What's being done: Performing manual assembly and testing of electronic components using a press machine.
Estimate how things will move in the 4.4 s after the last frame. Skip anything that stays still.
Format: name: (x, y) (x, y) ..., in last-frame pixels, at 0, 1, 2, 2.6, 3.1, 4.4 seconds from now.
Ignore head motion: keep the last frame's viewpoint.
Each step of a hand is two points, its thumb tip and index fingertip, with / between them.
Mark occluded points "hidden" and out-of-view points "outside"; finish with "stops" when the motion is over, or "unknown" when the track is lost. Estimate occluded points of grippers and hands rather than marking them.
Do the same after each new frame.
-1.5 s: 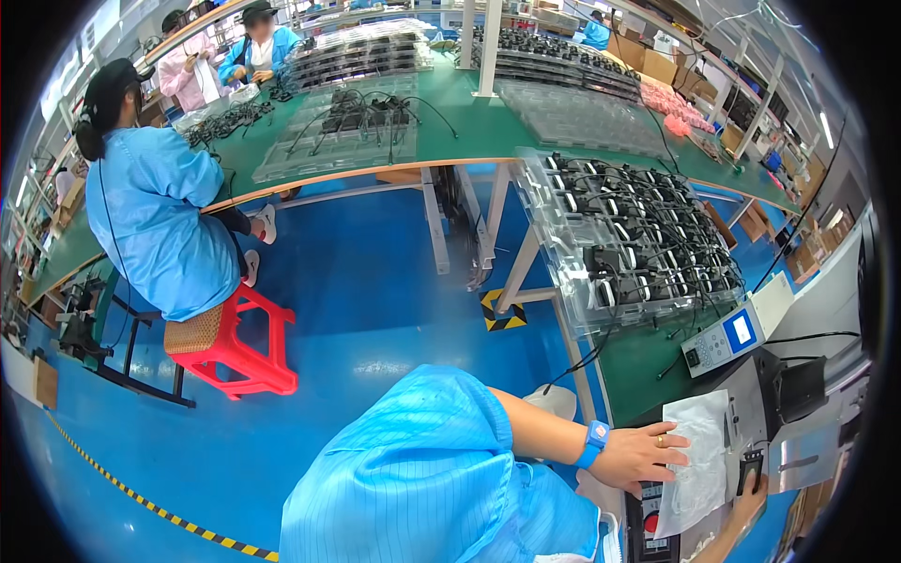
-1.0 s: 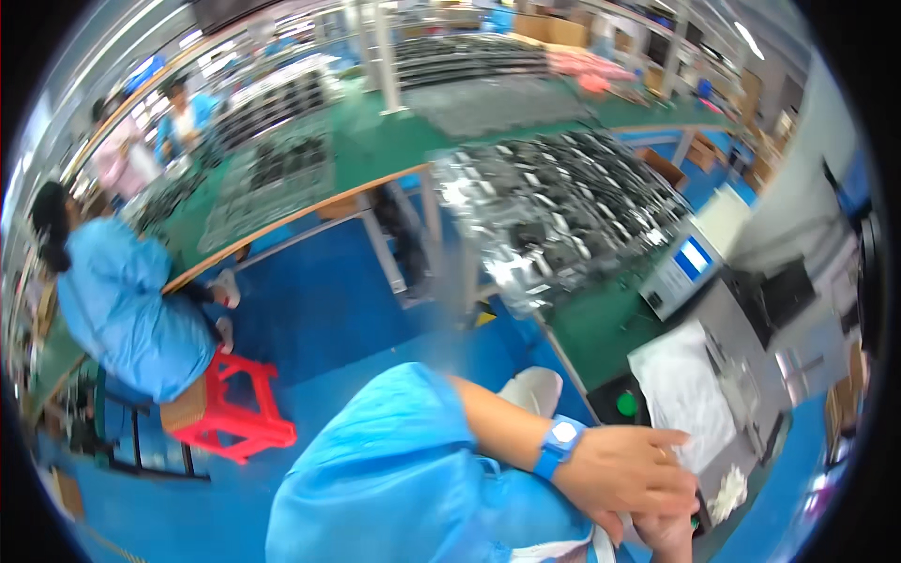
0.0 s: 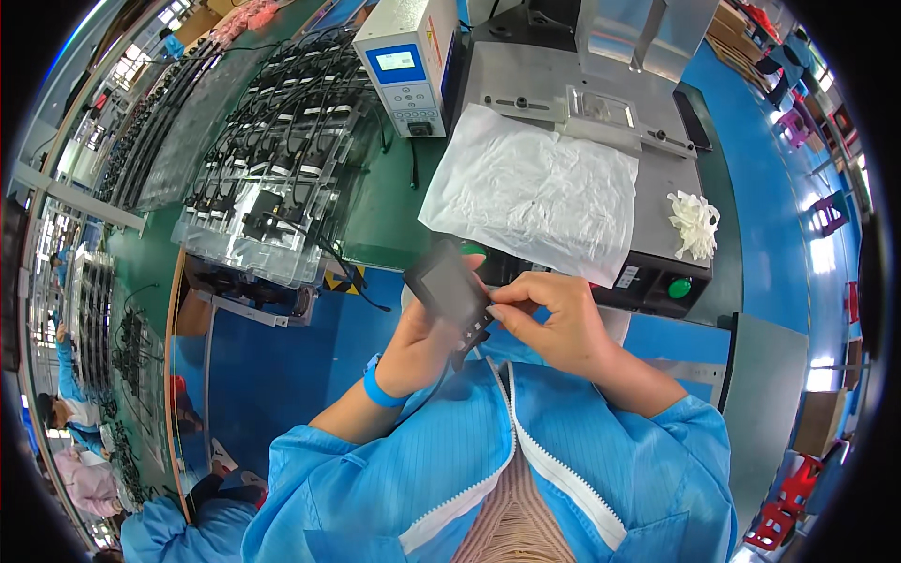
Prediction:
black display unit with cable: (450, 291) (450, 291) (398, 261) (253, 224) (241, 197) hidden
black display unit with cable: (263, 214) (263, 214) (263, 214) (263, 214) (263, 214) (294, 186)
left hand: (454, 319)/(472, 261) (436, 289)/(459, 246) (366, 259)/(404, 231) (266, 250)/(253, 222) (252, 212)/(236, 195) (308, 191)/(287, 184)
right hand: (505, 314)/(499, 303) (510, 323)/(507, 320) (704, 251)/(697, 226) (705, 244)/(704, 219) (649, 240)/(637, 215) (641, 238)/(632, 219)

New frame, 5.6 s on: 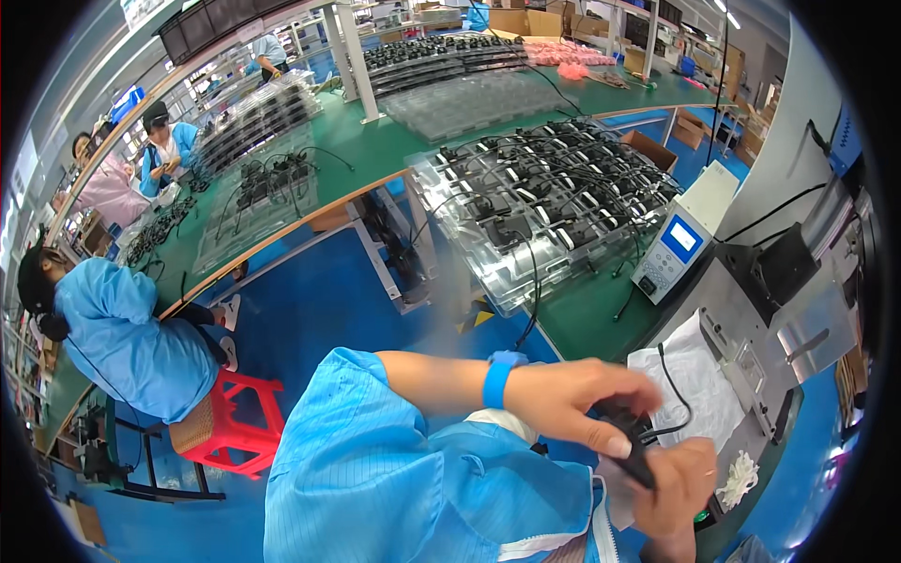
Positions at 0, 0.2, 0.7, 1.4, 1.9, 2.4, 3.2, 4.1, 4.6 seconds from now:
black display unit with cable: (628, 443) (677, 456) (705, 457) (700, 438) (740, 406) (745, 374) (749, 369) hidden hidden
white protective plastic sheet: (690, 387) (690, 387) (690, 387) (690, 387) (690, 387) (690, 387) (690, 387) (720, 366) (736, 379)
left hand: (629, 444)/(657, 410) (643, 452)/(674, 444) (655, 444)/(681, 438) (666, 425)/(693, 424) (705, 391)/(744, 385) (704, 367)/(734, 353) (721, 361)/(733, 347) (709, 319)/(716, 303) (607, 390)/(632, 349)
right hand: (634, 470)/(651, 454) (660, 463)/(682, 444) (670, 475)/(693, 440) (734, 423)/(745, 413) (741, 405)/(749, 398) (728, 403)/(740, 391) (713, 436)/(721, 428) (739, 389)/(753, 372) (742, 463)/(769, 444)

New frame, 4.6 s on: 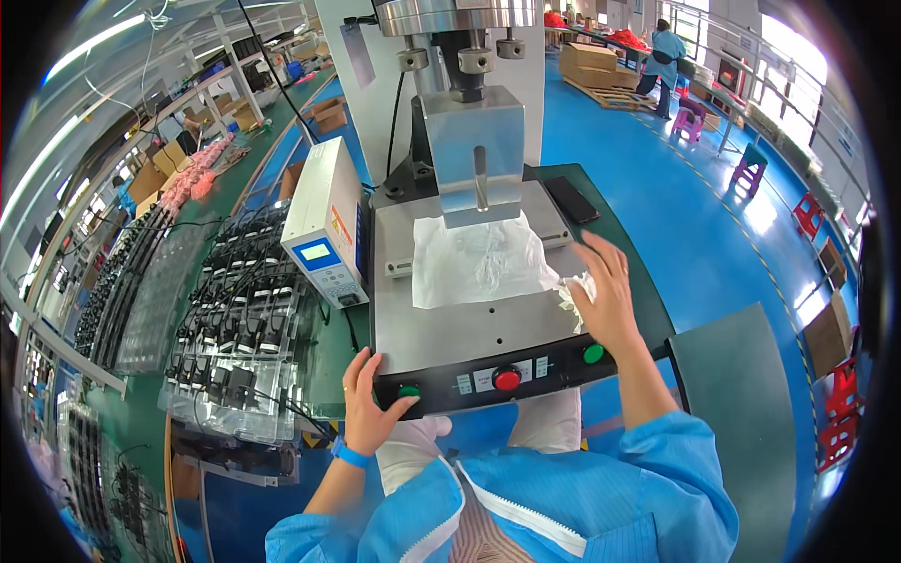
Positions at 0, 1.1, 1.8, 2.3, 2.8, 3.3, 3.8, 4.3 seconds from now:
black display unit with cable: hidden hidden hidden (484, 240) (480, 238) (489, 233) (465, 376) (421, 421)
white protective plastic sheet: (481, 259) (481, 259) (481, 259) (446, 327) (438, 329) stops
left hand: (409, 395)/(383, 357) (451, 366)/(436, 331) (442, 339)/(430, 311) (399, 414)/(391, 396) (452, 399)/(451, 346) (447, 401)/(451, 349) (454, 442)/(440, 389) (437, 447)/(437, 404)
right hand: (575, 285)/(574, 250) (568, 332)/(567, 313) (572, 336)/(565, 318) (514, 260)/(509, 239) (476, 207)/(486, 199) (482, 204)/(497, 194) (467, 366)/(453, 359) (458, 393)/(442, 372)

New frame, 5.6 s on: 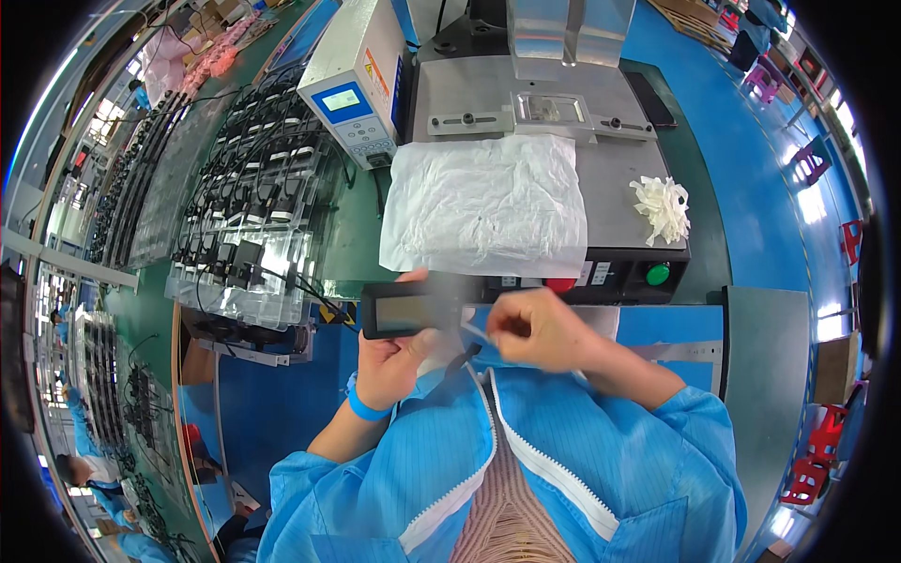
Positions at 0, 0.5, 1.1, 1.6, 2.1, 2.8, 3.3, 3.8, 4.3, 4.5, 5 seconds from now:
black display unit with cable: (411, 310) (378, 275) (225, 283) (236, 236) (262, 256) hidden hidden (244, 255) stops
black display unit with cable: hidden hidden hidden hidden hidden (301, 187) (280, 205) (430, 294) (500, 277) (507, 344) (486, 304)
thin white film strip: hidden (601, 223) (677, 208) hidden hidden hidden hidden hidden hidden hidden hidden
left hand: (439, 327)/(421, 273) (384, 286)/(386, 257) (253, 293)/(246, 266) (264, 247)/(245, 253) (291, 259)/(265, 269) (308, 201)/(293, 201) (274, 211)/(286, 189) (373, 291)/(411, 226) (485, 303)/(495, 266) (494, 358)/(506, 337) (469, 316)/(484, 295)
right hand: (500, 342)/(498, 341) (626, 265)/(622, 248) (685, 242)/(680, 216) (626, 224)/(615, 208) (618, 226)/(608, 213) (614, 233)/(603, 218) (604, 230)/(596, 215) (475, 303)/(476, 279) (547, 311)/(555, 295) (593, 309)/(591, 297) (569, 175)/(565, 166)

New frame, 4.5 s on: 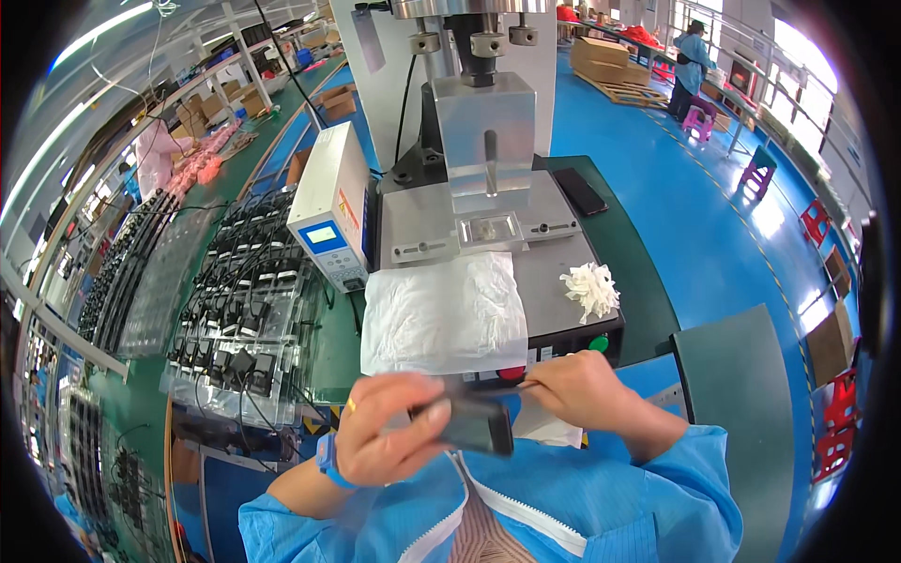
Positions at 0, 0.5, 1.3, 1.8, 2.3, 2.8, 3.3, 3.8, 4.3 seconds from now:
black display unit with cable: (465, 422) (442, 394) (466, 231) (479, 235) (480, 231) hidden hidden hidden hidden
white protective plastic sheet: (445, 315) (445, 315) (445, 315) (445, 315) (434, 325) (481, 245) stops
left hand: (451, 429)/(451, 408) (429, 402)/(434, 383) (457, 237)/(458, 216) (467, 252)/(468, 228) (460, 240)/(456, 224) (391, 322)/(380, 293) (404, 382)/(365, 332) (415, 331)/(402, 287) (421, 288)/(419, 279)
right hand: (538, 385)/(533, 376) (499, 284)/(494, 277) (521, 309)/(514, 294) (522, 313)/(516, 301) (481, 320)/(470, 295) (548, 234)/(550, 209) (595, 347)/(621, 289) (590, 331)/(598, 292) (591, 339)/(591, 309)

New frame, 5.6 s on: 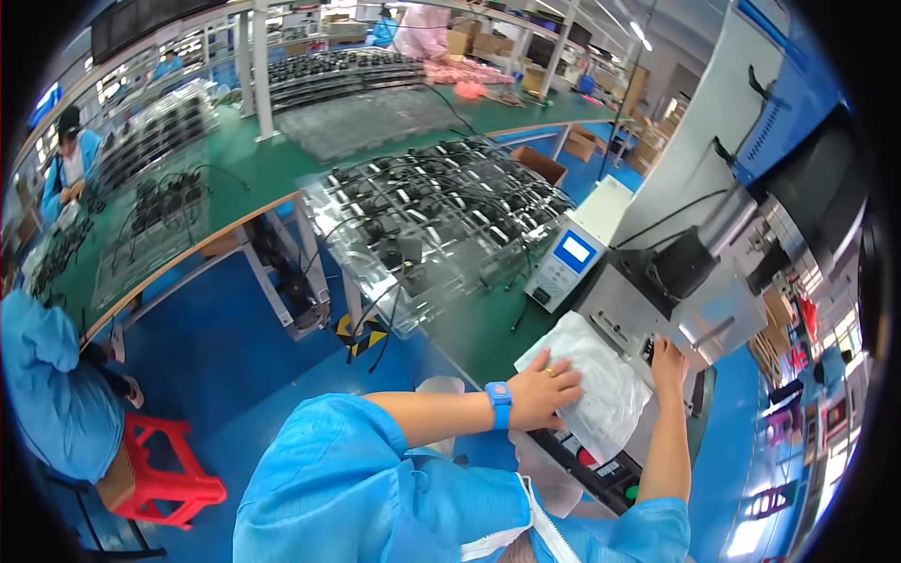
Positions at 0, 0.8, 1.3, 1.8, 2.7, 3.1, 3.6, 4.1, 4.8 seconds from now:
black display unit with cable: (653, 349) (670, 354) (624, 378) (530, 416) (531, 416) (531, 415) (513, 364) (493, 363) (460, 229)
thin white film strip: hidden hidden hidden hidden hidden (545, 434) (526, 454) (660, 461) hidden
left hand: (554, 423)/(580, 385) (532, 438)/(546, 411) (545, 483)/(609, 442) (528, 457)/(544, 413) (521, 455)/(550, 408) (531, 455)/(547, 405) (532, 395)/(523, 348) (499, 377)/(507, 353) (466, 261)/(455, 219)
right hand: (658, 340)/(659, 344) (672, 352)/(674, 345) (565, 464)/(560, 460) (581, 441)/(588, 422) (551, 443)/(552, 438) (550, 444)/(550, 439) (536, 486)/(537, 482) (658, 475)/(667, 458) (637, 446)/(641, 435)

